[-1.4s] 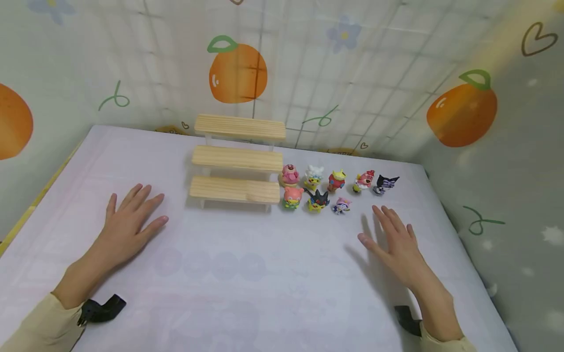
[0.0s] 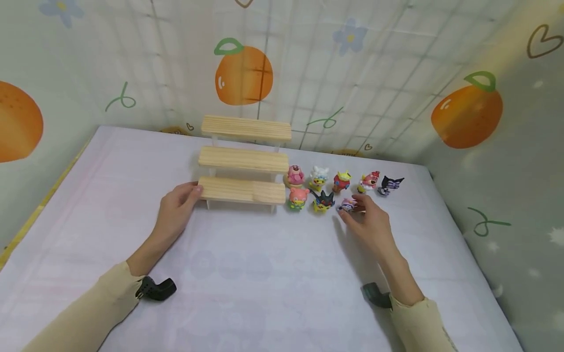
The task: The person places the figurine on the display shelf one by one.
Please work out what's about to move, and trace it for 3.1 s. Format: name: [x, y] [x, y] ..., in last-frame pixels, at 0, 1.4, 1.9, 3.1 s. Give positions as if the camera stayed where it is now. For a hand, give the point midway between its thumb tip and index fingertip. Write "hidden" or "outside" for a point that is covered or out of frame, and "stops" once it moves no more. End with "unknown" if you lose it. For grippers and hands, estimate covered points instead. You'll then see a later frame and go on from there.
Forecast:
small purple and white figurine with pink bow: [347, 204] [354, 197] [342, 180] [297, 130]
right hand: [361, 203] [366, 195] [356, 179] [313, 131]

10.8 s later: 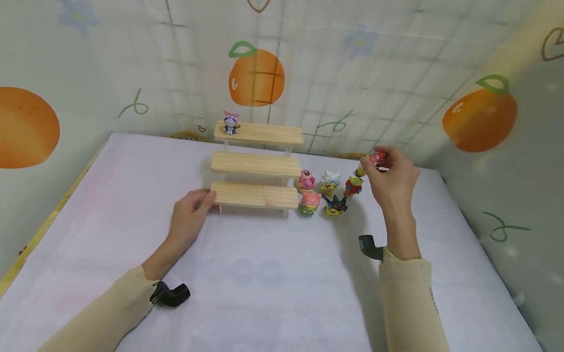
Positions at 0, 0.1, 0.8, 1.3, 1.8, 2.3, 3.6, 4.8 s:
pink bear ice cream figurine: [373, 160] [370, 158] [336, 135] [305, 123] [301, 123] [288, 121] [261, 117] [261, 117]
right hand: [382, 153] [378, 150] [347, 129] [317, 118] [311, 122] [301, 127] [308, 137] [373, 144]

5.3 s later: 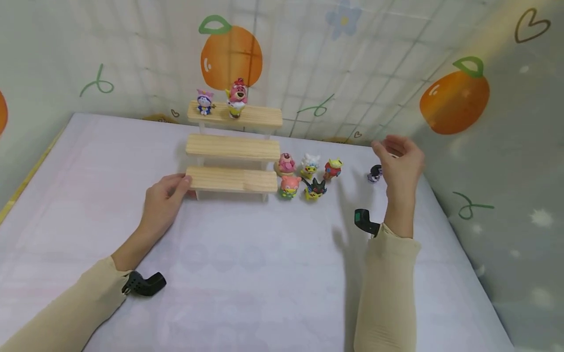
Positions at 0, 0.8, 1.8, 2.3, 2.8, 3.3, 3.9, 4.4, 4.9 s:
black and purple Kuromi figurine: [375, 173] [375, 173] [380, 168] [381, 155] [367, 150] [354, 145] [324, 142] [304, 140] [287, 141]
right hand: [394, 139] [390, 156] [391, 166] [392, 153] [378, 147] [363, 144] [333, 143] [314, 140] [299, 143]

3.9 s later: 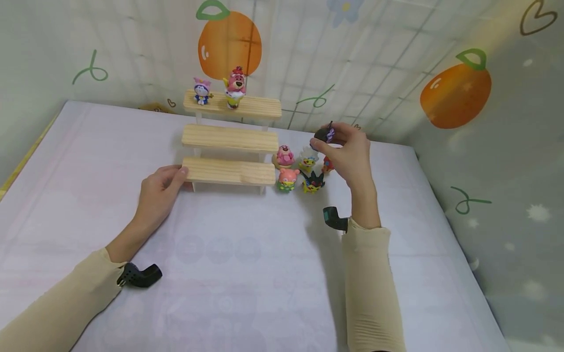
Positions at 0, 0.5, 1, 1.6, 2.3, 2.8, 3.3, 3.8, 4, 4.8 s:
black and purple Kuromi figurine: [324, 135] [303, 132] [286, 133] [277, 134] [273, 133] [267, 132] [252, 131] [221, 128] [210, 126] [201, 126]
right hand: [332, 137] [313, 134] [298, 136] [292, 140] [293, 145] [286, 145] [271, 144] [244, 142] [233, 139] [248, 143]

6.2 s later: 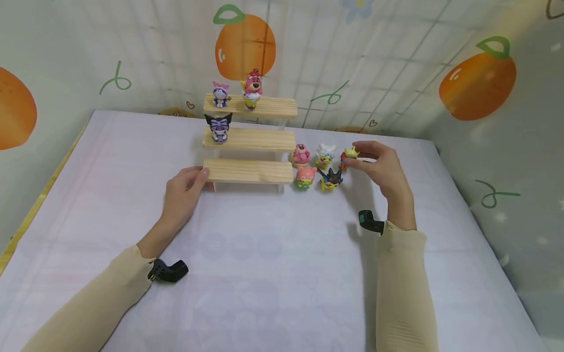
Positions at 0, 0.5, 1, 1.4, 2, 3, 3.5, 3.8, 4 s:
green alien figurine in red outfit: [349, 157] [349, 159] [357, 149] [360, 138] [325, 133] [296, 132] [279, 131] [263, 129] [253, 128]
right hand: [364, 154] [362, 159] [369, 151] [372, 140] [338, 134] [310, 138] [293, 139] [279, 137] [271, 136]

